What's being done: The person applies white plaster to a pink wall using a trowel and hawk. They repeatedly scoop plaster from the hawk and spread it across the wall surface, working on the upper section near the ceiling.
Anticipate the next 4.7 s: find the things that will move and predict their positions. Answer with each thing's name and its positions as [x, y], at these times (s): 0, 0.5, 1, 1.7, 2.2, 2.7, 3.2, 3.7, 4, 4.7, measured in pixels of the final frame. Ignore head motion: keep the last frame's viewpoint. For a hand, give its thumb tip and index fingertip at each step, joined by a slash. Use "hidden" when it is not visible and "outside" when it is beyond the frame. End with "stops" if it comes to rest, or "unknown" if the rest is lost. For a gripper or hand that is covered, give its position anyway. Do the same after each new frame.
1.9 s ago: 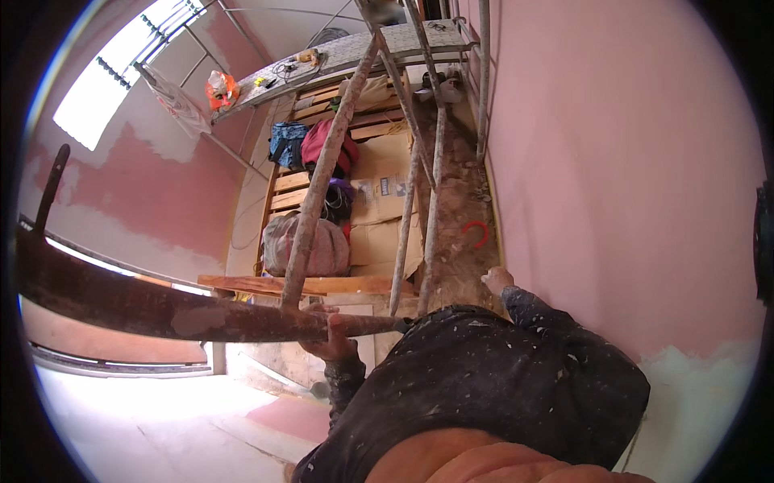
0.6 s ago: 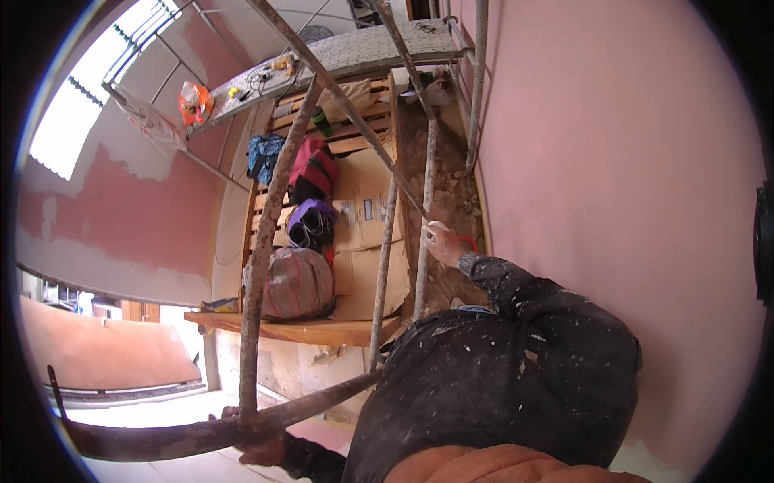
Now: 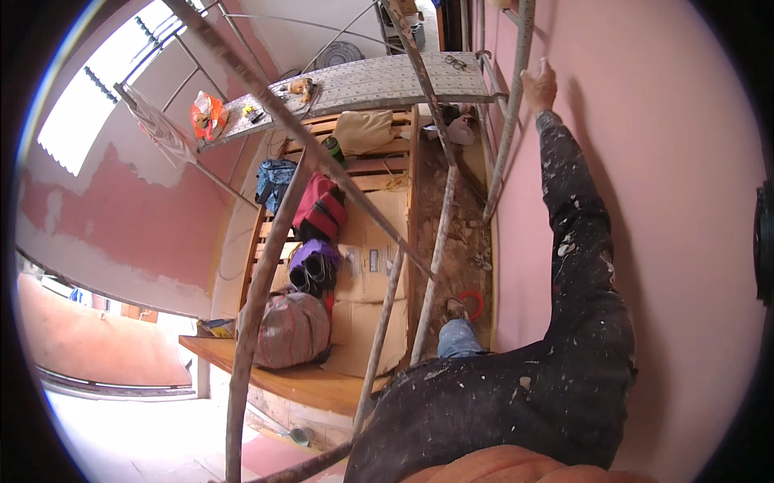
left hand: outside [252, 424]/[251, 422] [271, 406]/[272, 405] outside/[190, 478] outside outside outside outside/[240, 457] outside/[282, 436] [337, 456]/[332, 428]
right hand: [522, 69]/[545, 59] [514, 47]/[533, 54] [507, 45]/[526, 52] [380, 199]/[371, 215] [386, 199]/[385, 214] [410, 190]/[409, 206] [431, 188]/[431, 196] [438, 181]/[437, 190] [447, 211]/[445, 219] [447, 279]/[444, 283]

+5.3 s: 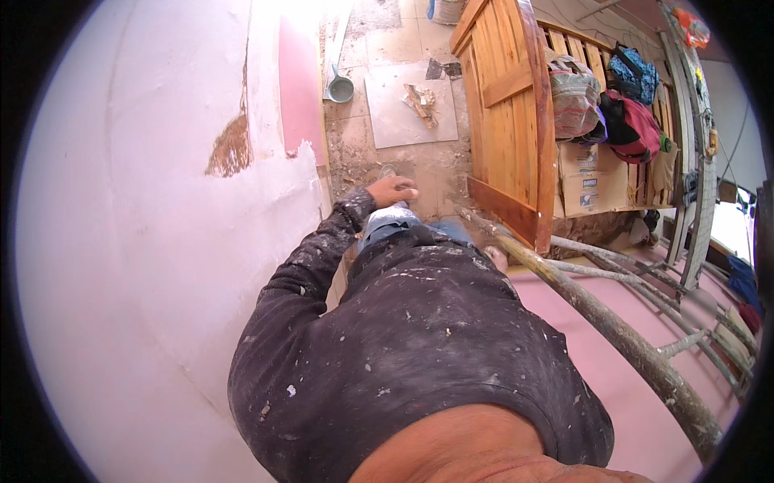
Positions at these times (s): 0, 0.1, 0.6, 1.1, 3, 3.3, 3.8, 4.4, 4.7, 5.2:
wide steel scraper with wooden grip: [417, 103] [417, 103] [417, 103] [417, 103] [375, 127] [375, 126] [394, 115] [401, 15] outside outside
shorter steel scraper with wooden grip: hidden hidden [428, 115] [428, 115] [427, 116] [427, 126] [448, 82] outside outside [512, 17]
left hand: [417, 195]/[414, 186] [395, 186]/[391, 179] [392, 163]/[392, 166] [398, 128]/[399, 133] [377, 97]/[387, 94] [377, 95]/[389, 92] [378, 80]/[390, 80] outside outside outside
right hand: [485, 253]/[485, 250] [480, 228]/[481, 226] [442, 149]/[442, 151] [431, 123]/[424, 132] [424, 123]/[422, 117] [424, 135]/[422, 127] [447, 95]/[454, 90] [488, 15]/[492, 9] [437, 17]/[443, 5] [556, 23]/[545, 14]

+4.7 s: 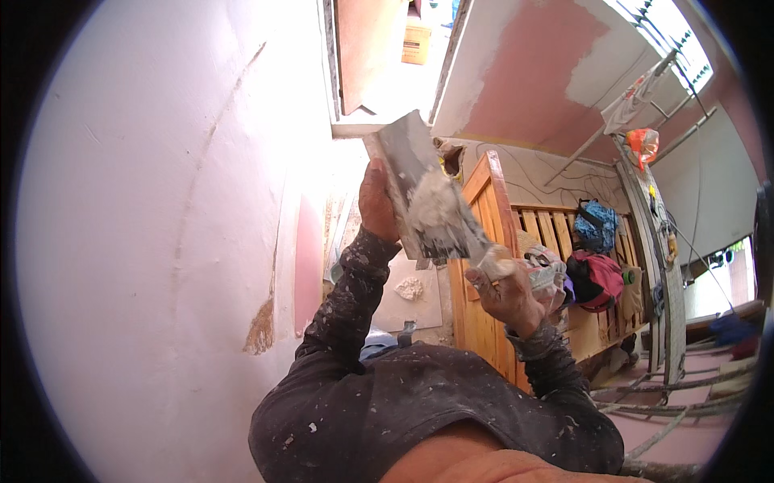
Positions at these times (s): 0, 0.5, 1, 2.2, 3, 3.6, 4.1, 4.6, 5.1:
wide steel scraper with wooden grip: [409, 181] [419, 164] [468, 248] [475, 275] [526, 283] [530, 420] outside outside outside
shorter steel scraper with wooden grip: [460, 232] [520, 257] [538, 294] [586, 304] [552, 396] [537, 469] outside outside outside
left hand: [372, 164]/[396, 152] [401, 200]/[410, 166] [486, 292]/[505, 287] [470, 246]/[478, 249] [537, 315]/[544, 302] [593, 427]/[591, 435] outside outside outside
right hand: [471, 272]/[476, 258] [552, 257]/[544, 247] [551, 274]/[538, 245] [552, 324]/[574, 317] [547, 411]/[561, 393] [528, 462]/[531, 463] outside outside outside

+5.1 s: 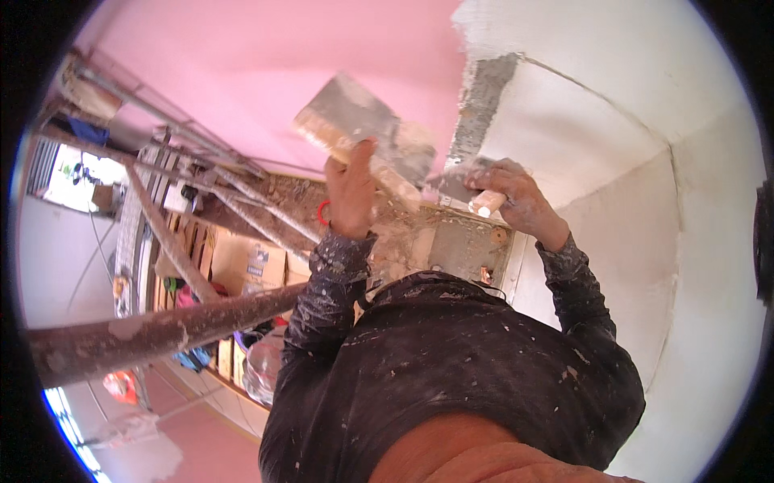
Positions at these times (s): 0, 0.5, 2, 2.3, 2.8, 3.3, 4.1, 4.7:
wide steel scraper with wooden grip: [360, 135] [355, 193] [334, 222] [341, 216] [343, 212] [333, 212] [372, 228] [347, 221]
shorter steel scraper with wooden grip: [466, 187] [464, 196] [453, 78] [448, 157] [480, 217] [443, 184] [446, 220] [487, 174]
left hand: [368, 156]/[359, 139] [361, 218]/[345, 192] [312, 232]/[322, 219] [322, 225]/[332, 214] [326, 222]/[332, 213] [325, 227]/[330, 217] [377, 240]/[381, 216] [345, 244]/[351, 241]
right hand: [496, 200]/[476, 184] [484, 197]/[476, 187] [428, 84]/[462, 68] [448, 167]/[448, 155] [494, 232]/[489, 215] [452, 181]/[448, 180] [463, 217]/[466, 178] [513, 171]/[503, 167]

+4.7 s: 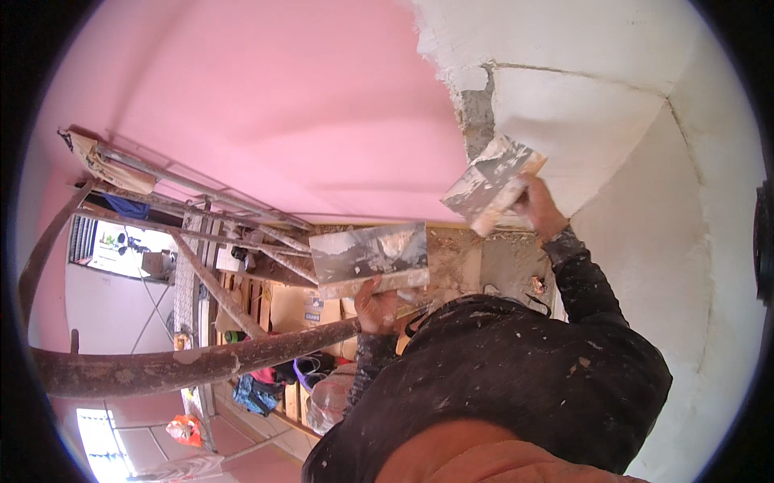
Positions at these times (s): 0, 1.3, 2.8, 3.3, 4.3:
wide steel scraper with wooden grip: [370, 260] [375, 265] [388, 227] [408, 227] [376, 280]
shorter steel scraper with wooden grip: [492, 184] [426, 119] [512, 186] [478, 242] [482, 92]
left hand: [373, 280]/[378, 277] [371, 293]/[375, 277] [377, 241]/[385, 213] [431, 234]/[415, 213] [387, 294]/[382, 281]
right hand: [516, 173]/[506, 172] [410, 140]/[436, 118] [527, 200]/[515, 183] [504, 202]/[488, 203] [461, 109]/[495, 100]

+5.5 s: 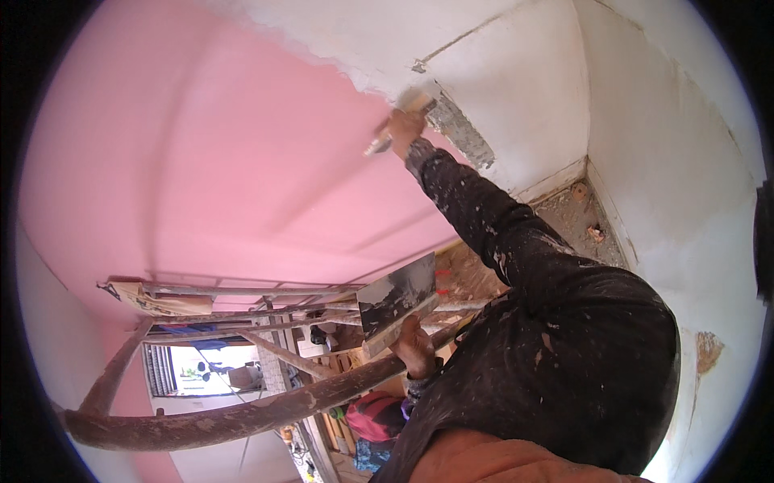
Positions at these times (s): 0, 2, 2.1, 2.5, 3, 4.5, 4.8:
wide steel scraper with wooden grip: [398, 302] [405, 294] [413, 284] [420, 258] [386, 256] [427, 315] [432, 301]
shorter steel scraper with wooden grip: [402, 121] [344, 90] [337, 89] [444, 242] [494, 179] [401, 175] [432, 140]
left hand: [415, 321]/[416, 316] [421, 308]/[415, 301] [407, 304]/[408, 291] [423, 266]/[426, 244] [411, 265]/[399, 252] [443, 329]/[437, 323] [441, 319]/[438, 312]
right hand: [390, 114]/[399, 109] [344, 76]/[344, 69] [344, 101]/[341, 92] [476, 250]/[439, 253] [496, 147]/[485, 151] [390, 190]/[404, 168] [430, 150]/[431, 136]

